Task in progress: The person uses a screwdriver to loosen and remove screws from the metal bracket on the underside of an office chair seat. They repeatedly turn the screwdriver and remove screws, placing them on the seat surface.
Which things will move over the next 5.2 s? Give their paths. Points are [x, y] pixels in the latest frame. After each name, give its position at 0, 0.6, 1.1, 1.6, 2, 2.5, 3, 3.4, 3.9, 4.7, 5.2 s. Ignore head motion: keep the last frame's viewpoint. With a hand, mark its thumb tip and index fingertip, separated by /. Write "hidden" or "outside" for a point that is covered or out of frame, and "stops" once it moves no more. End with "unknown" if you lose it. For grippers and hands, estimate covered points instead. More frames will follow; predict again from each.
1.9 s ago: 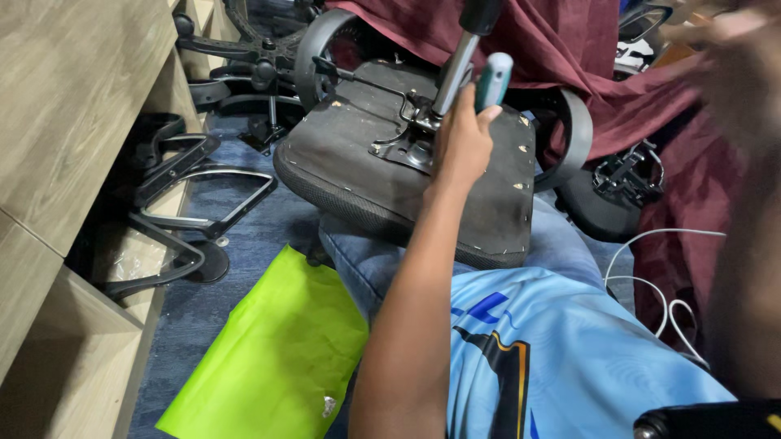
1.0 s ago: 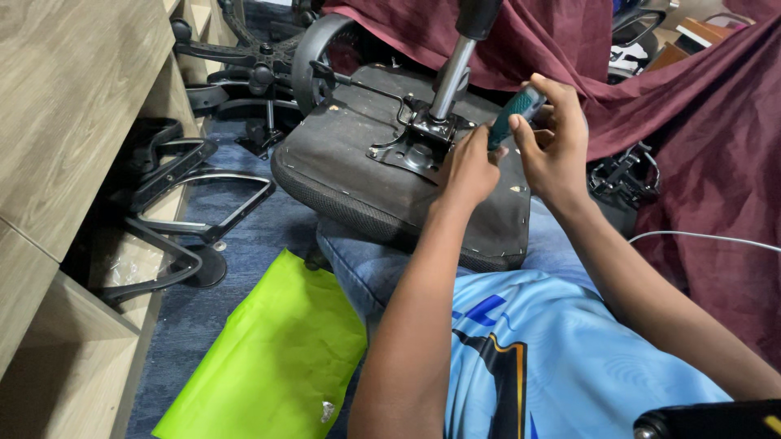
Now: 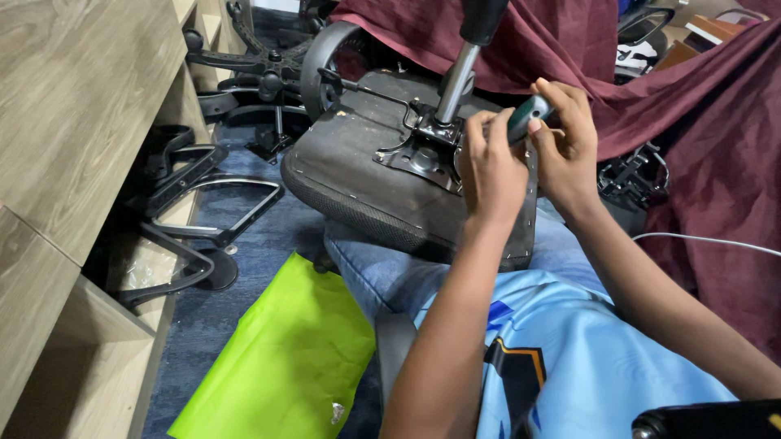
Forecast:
teal-handled screwdriver: [519, 124] [515, 120] [508, 120] [511, 121] [511, 118] [509, 117] [503, 119] [506, 119] [502, 116] [508, 117] [511, 119]
white cable: [681, 235] [681, 235] [681, 235] [681, 235] [681, 235] [678, 266] [710, 254] [722, 273] [691, 249] [595, 263] [621, 239]
left hand: [522, 138]/[508, 114] [515, 139]/[505, 102] [520, 132]/[499, 102] [521, 134]/[501, 104] [520, 133]/[501, 103] [518, 132]/[498, 104] [516, 131]/[495, 104] [518, 133]/[497, 105] [514, 130]/[492, 102] [519, 130]/[498, 102] [521, 132]/[500, 102]
right hand: [532, 128]/[541, 88] [536, 127]/[539, 92] [702, 155]/[690, 140] [678, 247]/[655, 228] [693, 184]/[705, 152] [686, 258]/[689, 270] [705, 242]/[700, 246] [712, 247]/[707, 250] [715, 246]/[712, 250] [594, 258]/[574, 241] [673, 221]/[640, 208]

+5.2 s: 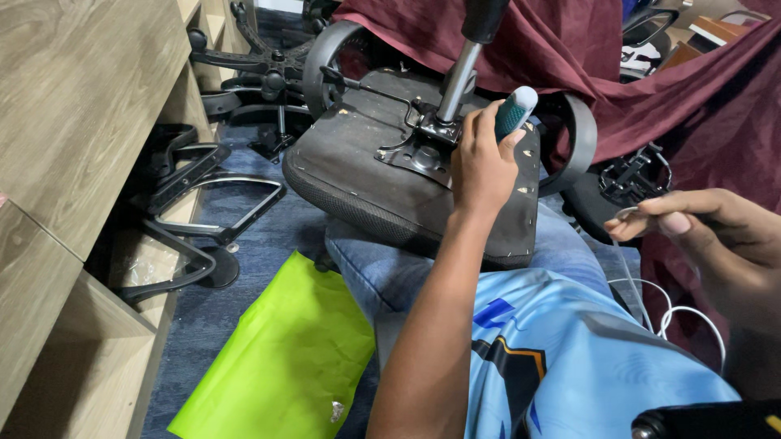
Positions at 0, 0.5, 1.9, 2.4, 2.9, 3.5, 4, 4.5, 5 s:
teal-handled screwdriver: [511, 117] [519, 119] [519, 135] [512, 147] [513, 144] [523, 142] [520, 143] [526, 139] [529, 138]
white cable: [620, 238] [700, 212] stops
left hand: [521, 131]/[500, 101] [523, 136]/[508, 103] [520, 158]/[507, 112] [476, 189]/[478, 172] [468, 196]/[462, 181] [518, 165]/[509, 130] [519, 160]/[508, 125] [524, 151]/[518, 111] [525, 151]/[521, 120]
right hand: [673, 219]/[640, 206] [569, 187]/[566, 162] [515, 139]/[538, 104] [517, 134]/[546, 107] [536, 133]/[542, 108] [535, 149]/[549, 117] [526, 146]/[538, 118] [524, 141]/[540, 114] [530, 140]/[543, 108]

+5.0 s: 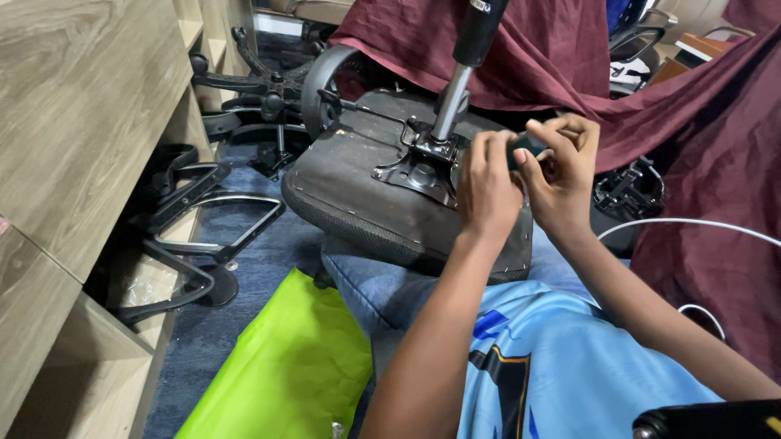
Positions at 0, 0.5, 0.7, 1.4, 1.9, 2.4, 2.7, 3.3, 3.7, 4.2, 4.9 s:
teal-handled screwdriver: [519, 150] [516, 149] [523, 142] [525, 149] [517, 155] [520, 148] [538, 144] [537, 144] [527, 143] stops
left hand: [516, 162]/[510, 132] [519, 163]/[512, 132] [527, 159]/[517, 126] [529, 174]/[521, 129] [522, 166]/[514, 130] [530, 160]/[511, 129] [536, 167]/[529, 111] [527, 173]/[522, 128] [517, 171]/[511, 127] [519, 173]/[509, 130] [531, 165]/[514, 131]
right hand: [519, 152]/[531, 122] [522, 150]/[533, 123] [533, 147]/[539, 114] [531, 150]/[537, 116] [514, 157]/[526, 129] [538, 148]/[534, 119] [540, 142]/[552, 117] [554, 140]/[557, 114] [536, 142]/[543, 115] [530, 143]/[542, 118] [541, 141]/[550, 117]

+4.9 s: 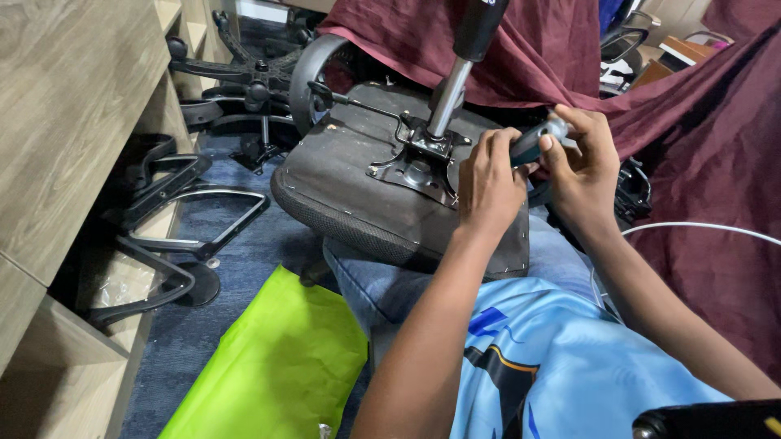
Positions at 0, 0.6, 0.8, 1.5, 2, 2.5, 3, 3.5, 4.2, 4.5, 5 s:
teal-handled screwdriver: [528, 146] [529, 145] [538, 141] [519, 153] [534, 154] [530, 153] [530, 147] [530, 146] [506, 153] [519, 150] [521, 155]
left hand: [532, 164]/[516, 129] [540, 159]/[519, 123] [536, 156]/[533, 116] [530, 167]/[511, 137] [531, 170]/[522, 141] [530, 170]/[523, 136] [538, 171]/[519, 121] [530, 166]/[523, 128] [510, 171]/[496, 141] [503, 176]/[501, 142] [501, 176]/[504, 144]
right hand: [544, 140]/[554, 115] [549, 138]/[551, 112] [554, 144]/[548, 110] [528, 148]/[536, 124] [533, 151]/[555, 120] [539, 149]/[554, 112] [543, 150]/[552, 114] [547, 150]/[547, 117] [521, 154]/[531, 123] [540, 149]/[545, 113] [543, 149]/[549, 119]

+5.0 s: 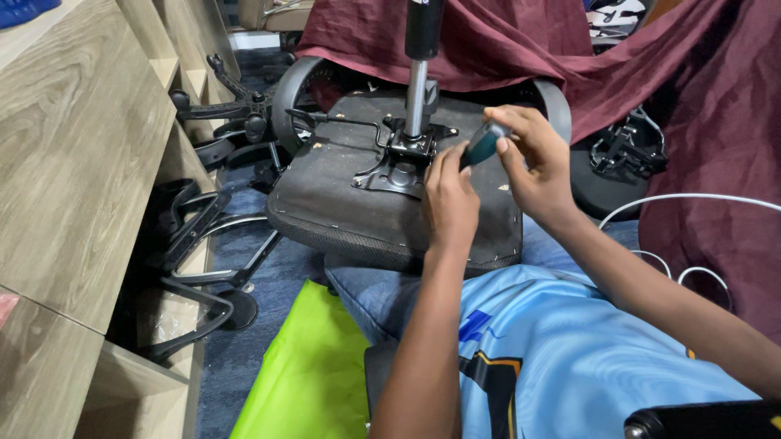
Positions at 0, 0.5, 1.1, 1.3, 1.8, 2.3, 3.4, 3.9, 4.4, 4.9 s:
left hand: [470, 170]/[465, 140] [459, 194]/[449, 171] [442, 194]/[438, 193] [441, 194]/[438, 190] [443, 198]/[441, 188] [451, 202]/[442, 188] [480, 172]/[460, 136] [480, 178]/[469, 133] [485, 172]/[466, 128] [485, 165]/[469, 126]
right hand: [497, 140]/[493, 112] [493, 148]/[494, 119] [495, 123]/[502, 91] [491, 125]/[498, 81] [489, 135]/[505, 84] [487, 143]/[506, 98] [472, 162]/[500, 120] [484, 154]/[512, 125] [486, 157]/[487, 125] [488, 156]/[492, 124]

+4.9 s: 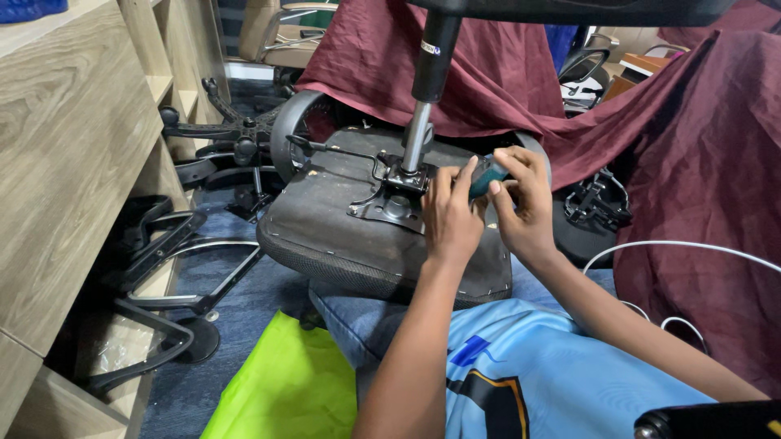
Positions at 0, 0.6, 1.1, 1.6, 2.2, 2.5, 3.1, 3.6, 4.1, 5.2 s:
left hand: [486, 194]/[475, 157] [488, 196]/[477, 160] [489, 188]/[463, 157] [489, 197]/[473, 159] [482, 186]/[469, 158] [480, 191]/[475, 159] [490, 180]/[463, 139] [488, 177]/[469, 137] [490, 184]/[464, 138] [494, 183]/[487, 148]
right hand: [491, 185]/[498, 157] [501, 173]/[506, 144] [486, 181]/[488, 149] [487, 180]/[493, 145] [478, 186]/[483, 146] [473, 187]/[490, 148] [490, 181]/[496, 147] [484, 184]/[490, 150] [487, 181]/[499, 151] [492, 181]/[496, 151]

